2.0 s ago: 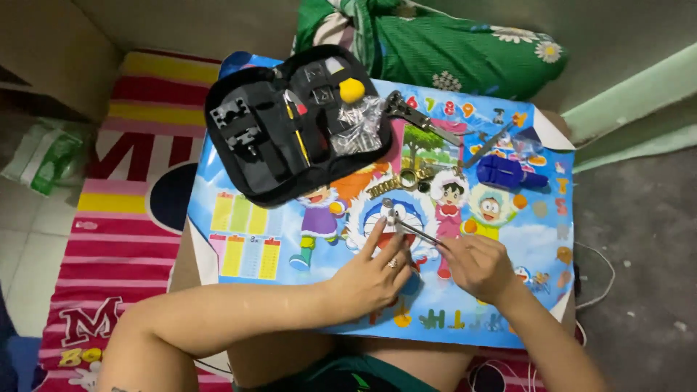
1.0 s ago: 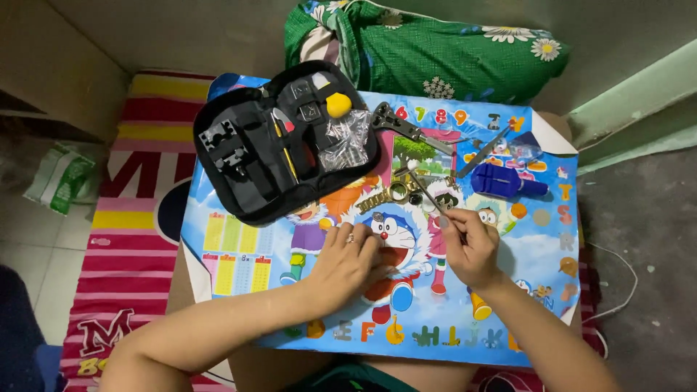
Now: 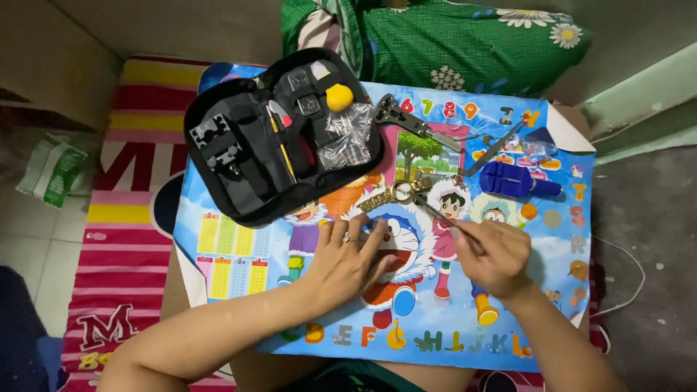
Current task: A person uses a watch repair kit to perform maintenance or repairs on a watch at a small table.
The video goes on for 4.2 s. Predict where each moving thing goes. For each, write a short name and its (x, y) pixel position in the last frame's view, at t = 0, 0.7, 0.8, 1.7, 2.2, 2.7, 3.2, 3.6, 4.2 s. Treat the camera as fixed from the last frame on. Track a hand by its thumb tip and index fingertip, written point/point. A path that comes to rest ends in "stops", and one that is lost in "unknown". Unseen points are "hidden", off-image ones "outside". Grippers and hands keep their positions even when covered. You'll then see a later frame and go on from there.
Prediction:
metal tweezers with white tip: (442, 218) (504, 179) (505, 179) (444, 227) (443, 228) (447, 239) (442, 240) (443, 244) (440, 236)
small black watch dial: (420, 199) hidden hidden hidden (402, 215) stops
left hand: (391, 255)/(383, 223) (415, 222)/(429, 210) (421, 216)/(432, 205) (396, 227)/(402, 221) (409, 253)/(403, 216) (408, 251)/(399, 216) (408, 252)/(399, 218) stops
right hand: (461, 226)/(457, 223) (505, 206)/(502, 208) (505, 207)/(502, 209) (461, 248)/(460, 245) (463, 246)/(460, 235) (463, 250)/(461, 242) (460, 255)/(457, 247) (458, 255)/(457, 249) (464, 252)/(461, 254)

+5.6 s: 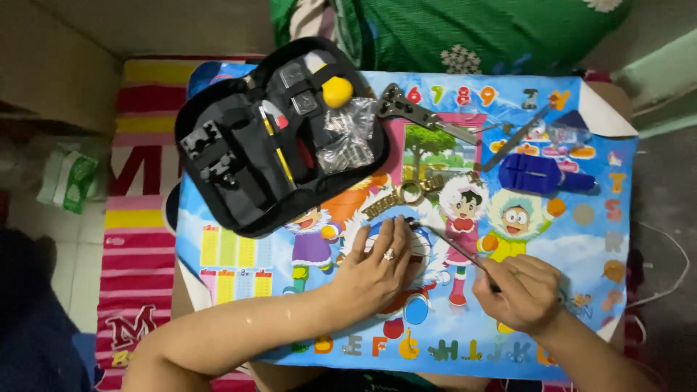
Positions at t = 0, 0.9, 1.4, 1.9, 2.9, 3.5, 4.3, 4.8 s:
left hand: (425, 259)/(409, 226) (424, 263)/(419, 229) (429, 262)/(415, 230) (423, 262)/(416, 231) (413, 262)/(410, 232) (399, 262)/(408, 229) (420, 263)/(402, 237) (408, 266)/(407, 236)
right hand: (480, 263)/(478, 260) (483, 265)/(483, 264) (485, 260)/(482, 266) (486, 263)/(483, 267) (479, 266)/(479, 271) (488, 269)/(491, 273) (478, 271)/(477, 272) (481, 280)/(483, 278)

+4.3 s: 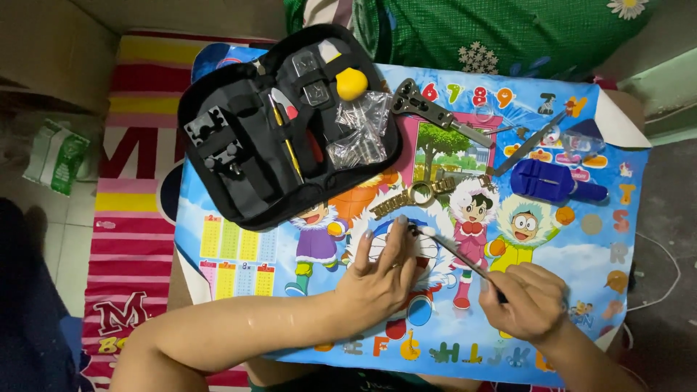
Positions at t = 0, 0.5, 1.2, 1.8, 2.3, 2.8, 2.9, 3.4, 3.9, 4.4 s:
metal tweezers with white tip: (458, 256) (465, 263) (466, 263) (458, 249) (469, 240) (472, 225) (477, 228) (471, 246) stops
left hand: (428, 265)/(410, 238) (416, 268)/(417, 237) (412, 268)/(418, 237) (423, 270)/(417, 236) (416, 263)/(420, 237) (415, 263)/(414, 249) (413, 257)/(411, 250) (414, 253)/(413, 251) (409, 251)/(414, 247) (402, 247)/(411, 250)
right hand: (486, 276)/(484, 276) (489, 285)/(491, 283) (490, 281)/(489, 281) (488, 276)/(489, 279) (498, 270)/(496, 270) (505, 260)/(500, 263) (508, 258)/(502, 264) (500, 271)/(499, 276) (501, 269)/(499, 276) (492, 268)/(490, 274)

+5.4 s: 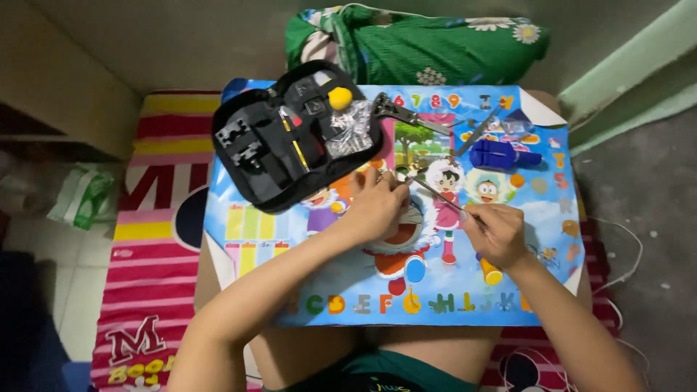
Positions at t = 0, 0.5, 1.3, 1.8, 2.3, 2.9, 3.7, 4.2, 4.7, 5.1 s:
metal tweezers with white tip: (440, 196) (439, 203) (441, 215) (444, 218) (444, 219) (433, 214) (435, 216) (430, 214) (440, 213) (438, 211)
left hand: (401, 212)/(398, 202) (396, 210)/(395, 206) (395, 219)/(394, 199) (393, 223)/(393, 201) (394, 225)/(390, 210) (392, 224)/(392, 205) (390, 222)/(389, 208) (392, 225)/(390, 212) (394, 220)/(394, 200) (399, 223)/(403, 199)
right hand: (462, 211)/(463, 217) (466, 215)/(464, 221) (466, 224)/(467, 225) (462, 224)/(461, 230) (463, 225)/(463, 234) (465, 223)/(465, 234) (459, 228)/(462, 235) (456, 225)/(460, 233) (463, 224)/(466, 229) (462, 222)/(466, 226)

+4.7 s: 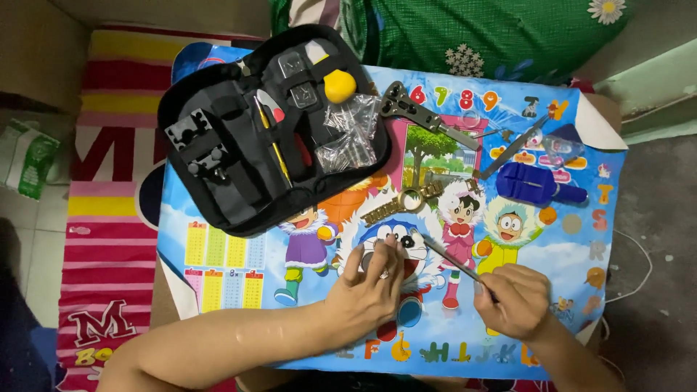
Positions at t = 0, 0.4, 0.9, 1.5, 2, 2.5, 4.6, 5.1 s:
metal tweezers with white tip: (452, 259) (450, 258) (448, 254) (453, 259) (445, 260) (439, 260) (495, 251) (495, 251)
small black watch dial: (406, 241) (402, 239) (397, 238) (393, 236) (393, 234) (392, 233) (399, 236) (399, 236)
left hand: (395, 270)/(397, 243) (400, 271)/(409, 244) (399, 275)/(401, 242) (396, 284)/(396, 245) (389, 275)/(392, 244) (390, 276)/(394, 246) (388, 303)/(368, 246) (396, 306)/(372, 240)
right hand: (478, 282)/(480, 284) (478, 281)/(481, 283) (476, 278)/(478, 276) (478, 284)/(476, 282) (471, 283)/(471, 283) (463, 287)/(464, 280) unknown

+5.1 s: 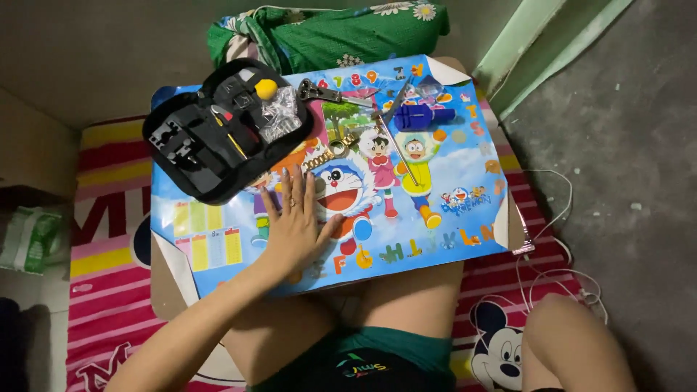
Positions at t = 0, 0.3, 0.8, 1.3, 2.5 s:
blue watch link remover: (420, 117) (420, 117) (422, 124) (281, 171) (263, 195)
metal watch case wrench: (331, 96) (331, 96) (331, 96) (331, 96) (212, 145)
left hand: (342, 217)/(311, 177) (349, 218)/(331, 176) (356, 178)/(344, 141) (351, 181)/(341, 166) (334, 174)/(327, 186)

